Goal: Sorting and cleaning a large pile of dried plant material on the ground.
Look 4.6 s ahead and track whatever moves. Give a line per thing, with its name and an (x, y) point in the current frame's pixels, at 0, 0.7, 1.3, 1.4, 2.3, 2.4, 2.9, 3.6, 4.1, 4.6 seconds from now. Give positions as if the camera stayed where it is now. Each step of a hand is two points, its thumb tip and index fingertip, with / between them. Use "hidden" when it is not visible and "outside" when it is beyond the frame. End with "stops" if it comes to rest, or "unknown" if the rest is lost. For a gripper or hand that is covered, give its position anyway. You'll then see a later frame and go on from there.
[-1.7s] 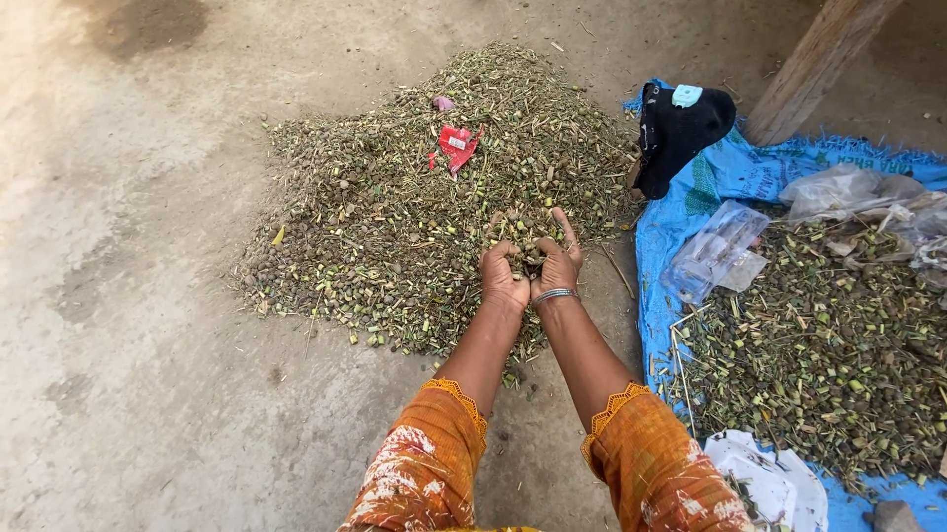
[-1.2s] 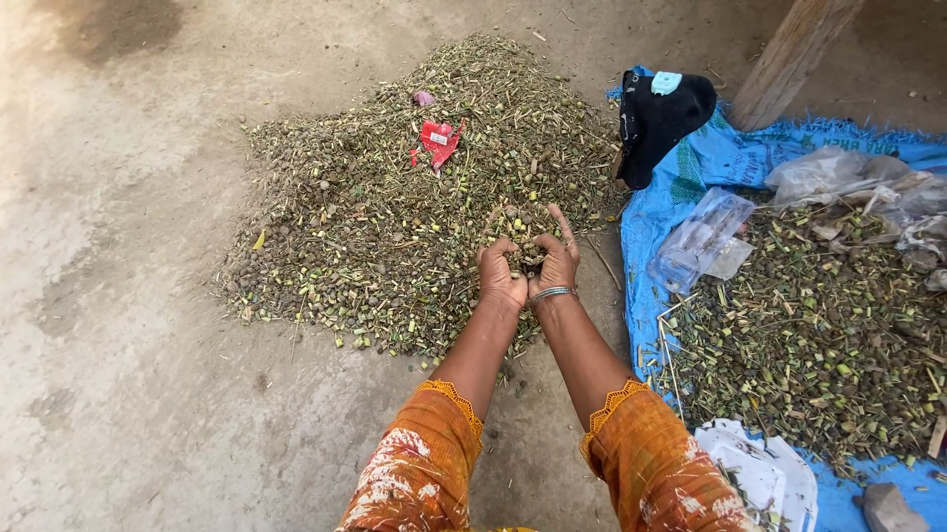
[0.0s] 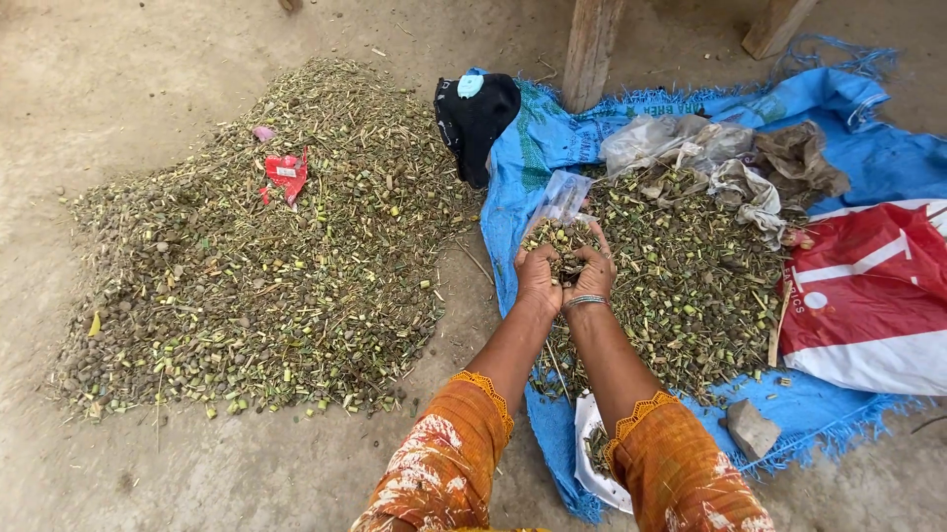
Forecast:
handful of dried plant material: (562, 245) (641, 255) hidden hidden hidden hidden hidden hidden hidden hidden
left hand: (557, 252)/(543, 230) (635, 234)/(610, 226) (604, 241)/(582, 235) (593, 242)/(570, 235) (500, 226)/(490, 215) (485, 224)/(478, 213) (412, 223)/(407, 210) (378, 240)/(370, 228) (358, 248)/(347, 237) (334, 257)/(310, 234)
right hand: (575, 252)/(590, 219) (667, 234)/(660, 236) (629, 237)/(625, 219) (619, 238)/(617, 219) (510, 240)/(503, 225) (493, 236)/(484, 224) (435, 238)/(434, 217) (397, 229)/(395, 209) (387, 248)/(381, 224) (404, 231)/(394, 204)

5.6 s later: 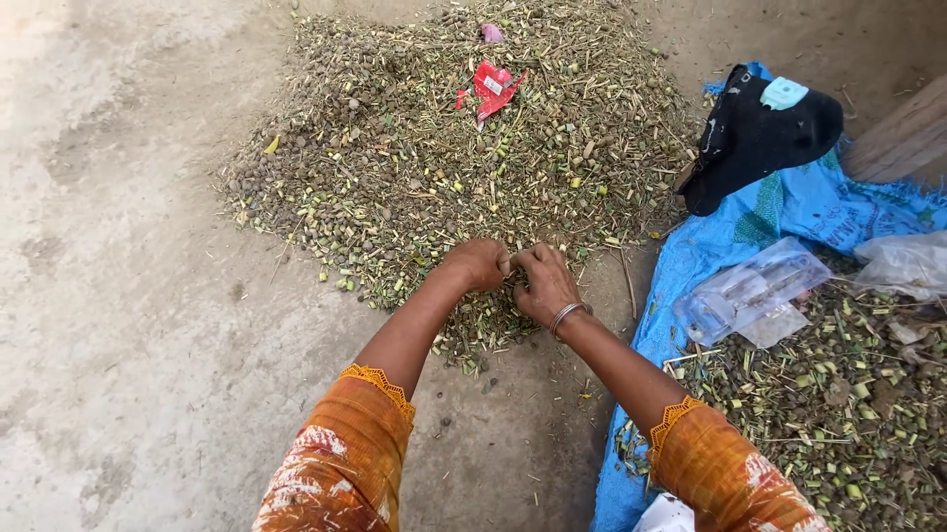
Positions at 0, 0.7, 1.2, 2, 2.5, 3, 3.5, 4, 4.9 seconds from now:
handful of dried plant material: hidden hidden hidden (515, 261) (536, 253) (546, 242) (549, 240) (560, 237) (560, 242)
left hand: (489, 281)/(500, 277) (477, 252)/(491, 222) (497, 268)/(511, 228) (492, 239)/(505, 228) (536, 237)/(519, 212) (534, 243)/(525, 204) (549, 233)/(533, 199) (531, 218)/(541, 198) (535, 218)/(549, 207)
right hand: (530, 285)/(515, 264) (552, 250)/(558, 230) (539, 271)/(524, 232) (539, 237)/(524, 224) (555, 230)/(558, 213) (565, 245)/(571, 202) (564, 222)/(577, 202) (583, 242)/(593, 195) (600, 229)/(597, 203)

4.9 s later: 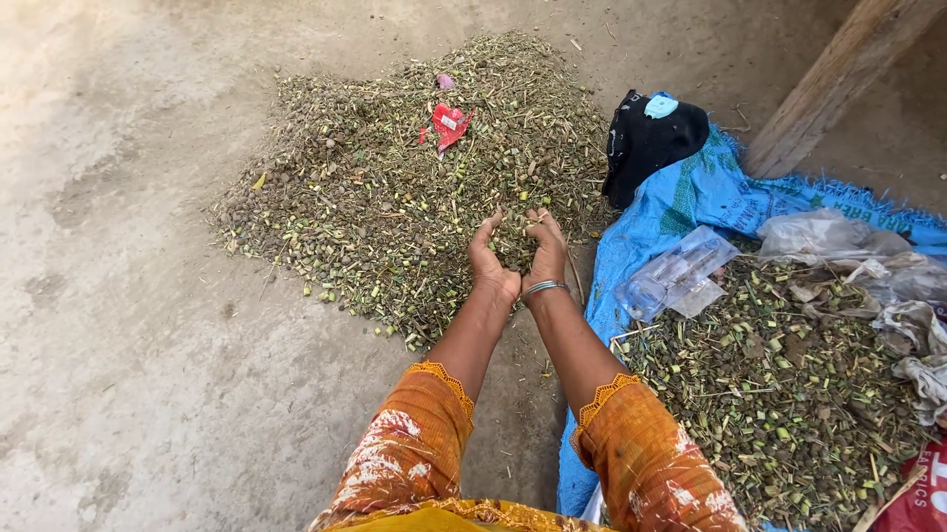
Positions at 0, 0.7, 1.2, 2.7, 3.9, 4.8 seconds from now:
handful of dried plant material: (513, 239) (514, 238) (521, 236) (821, 319) hidden hidden
left hand: (489, 220)/(501, 212) (459, 223)/(495, 204) (458, 219)/(500, 199) (763, 261)/(810, 276) (598, 215)/(620, 229) (493, 231)/(491, 202)
right hand: (544, 223)/(541, 205) (548, 226)/(539, 201) (570, 229)/(546, 198) (891, 344)/(874, 308) (685, 247)/(659, 230) (519, 226)/(523, 202)

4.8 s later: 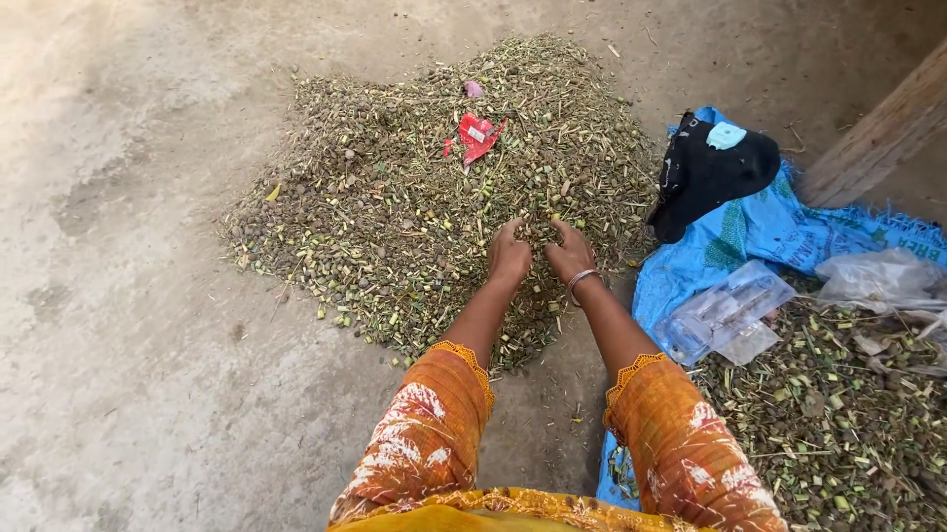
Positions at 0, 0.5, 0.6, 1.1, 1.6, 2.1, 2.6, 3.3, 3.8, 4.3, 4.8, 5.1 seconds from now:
left hand: (520, 253)/(520, 220) (502, 263)/(502, 218) (502, 266)/(502, 219) (495, 264)/(494, 215) (507, 277)/(506, 232) (476, 298)/(472, 250) (499, 296)/(491, 252) (510, 292)/(506, 252) (499, 280)/(492, 254) (493, 254)/(494, 256) (515, 253)/(495, 234) (515, 264)/(497, 234)
right hand: (549, 247)/(553, 220) (565, 236)/(587, 182) (559, 236)/(576, 183) (529, 255)/(513, 210) (527, 272)/(517, 234) (547, 289)/(539, 241) (529, 294)/(518, 250) (528, 294)/(530, 250) (511, 289)/(513, 253) (527, 247)/(514, 250) (533, 258)/(553, 255) (541, 267)/(567, 244)

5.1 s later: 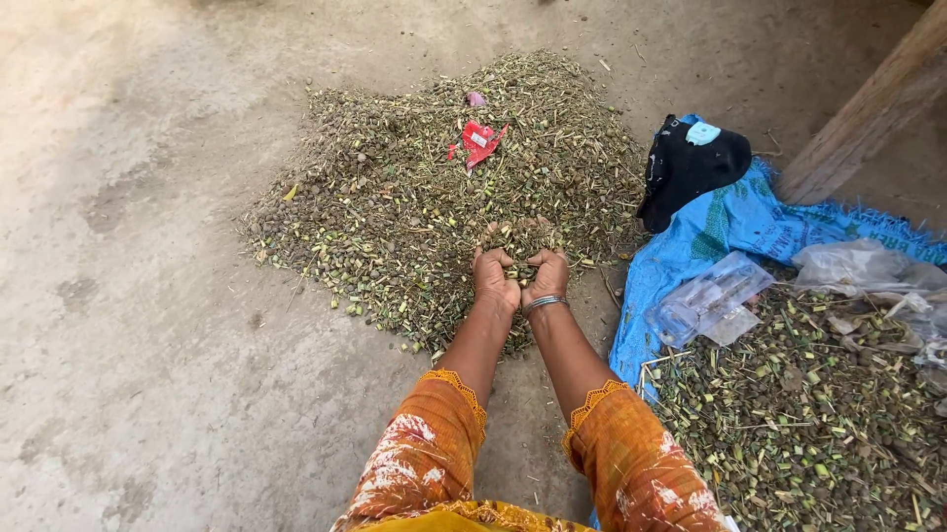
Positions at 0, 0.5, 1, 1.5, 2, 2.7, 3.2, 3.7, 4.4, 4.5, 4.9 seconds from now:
handful of dried plant material: (521, 247) (524, 251) (541, 250) (546, 251) (548, 248) (527, 249) (531, 248) (532, 257) (539, 258) (540, 260) (577, 266)
left hand: (509, 256)/(492, 231) (496, 236)/(504, 223) (524, 249)/(518, 237) (498, 234)/(523, 222) (509, 232)/(527, 217) (498, 232)/(514, 216) (523, 248)/(523, 234) (498, 234)/(521, 223) (484, 234)/(527, 223) (486, 234)/(529, 222) (521, 235)/(567, 227)
right hand: (533, 259)/(556, 240) (555, 226)/(544, 223) (586, 238)/(561, 218) (600, 239)/(568, 215) (597, 239)/(569, 214) (550, 239)/(553, 214) (539, 247)/(549, 218) (562, 245)/(561, 220) (582, 253)/(569, 221) (585, 255)/(572, 223) (624, 267)/(611, 231)

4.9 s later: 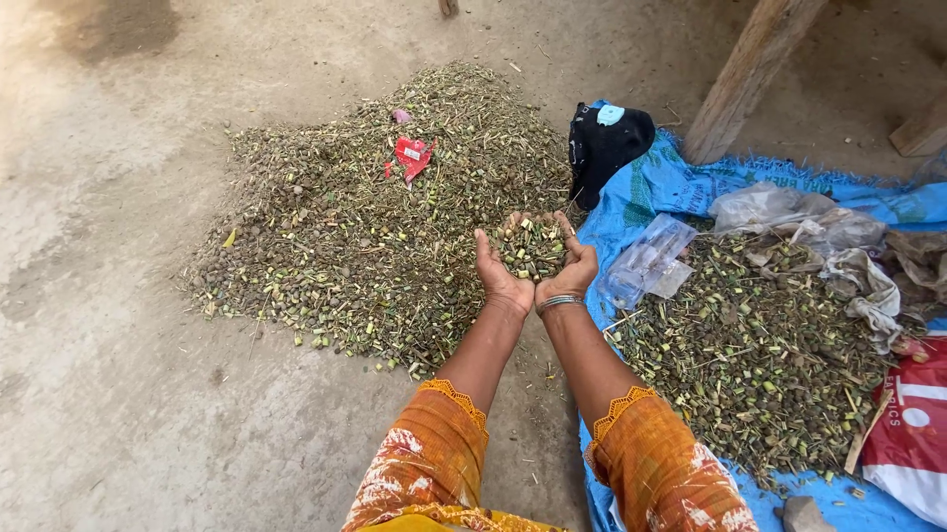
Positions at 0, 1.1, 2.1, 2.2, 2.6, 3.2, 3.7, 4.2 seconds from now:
handful of dried plant material: (533, 248) (765, 294) hidden hidden hidden hidden hidden hidden
left hand: (475, 229)/(516, 214) (722, 252)/(737, 268) (676, 226)/(693, 243) (659, 223)/(682, 238) (660, 234)/(676, 247) (749, 334)/(756, 317) (728, 314)/(740, 277) (619, 284)/(629, 256)
right hand: (574, 240)/(556, 211) (830, 305)/(811, 282) (777, 262)/(736, 256) (759, 256)/(719, 250) (711, 261)/(685, 250) (751, 341)/(752, 321) (736, 322)/(744, 287) (626, 289)/(627, 265)

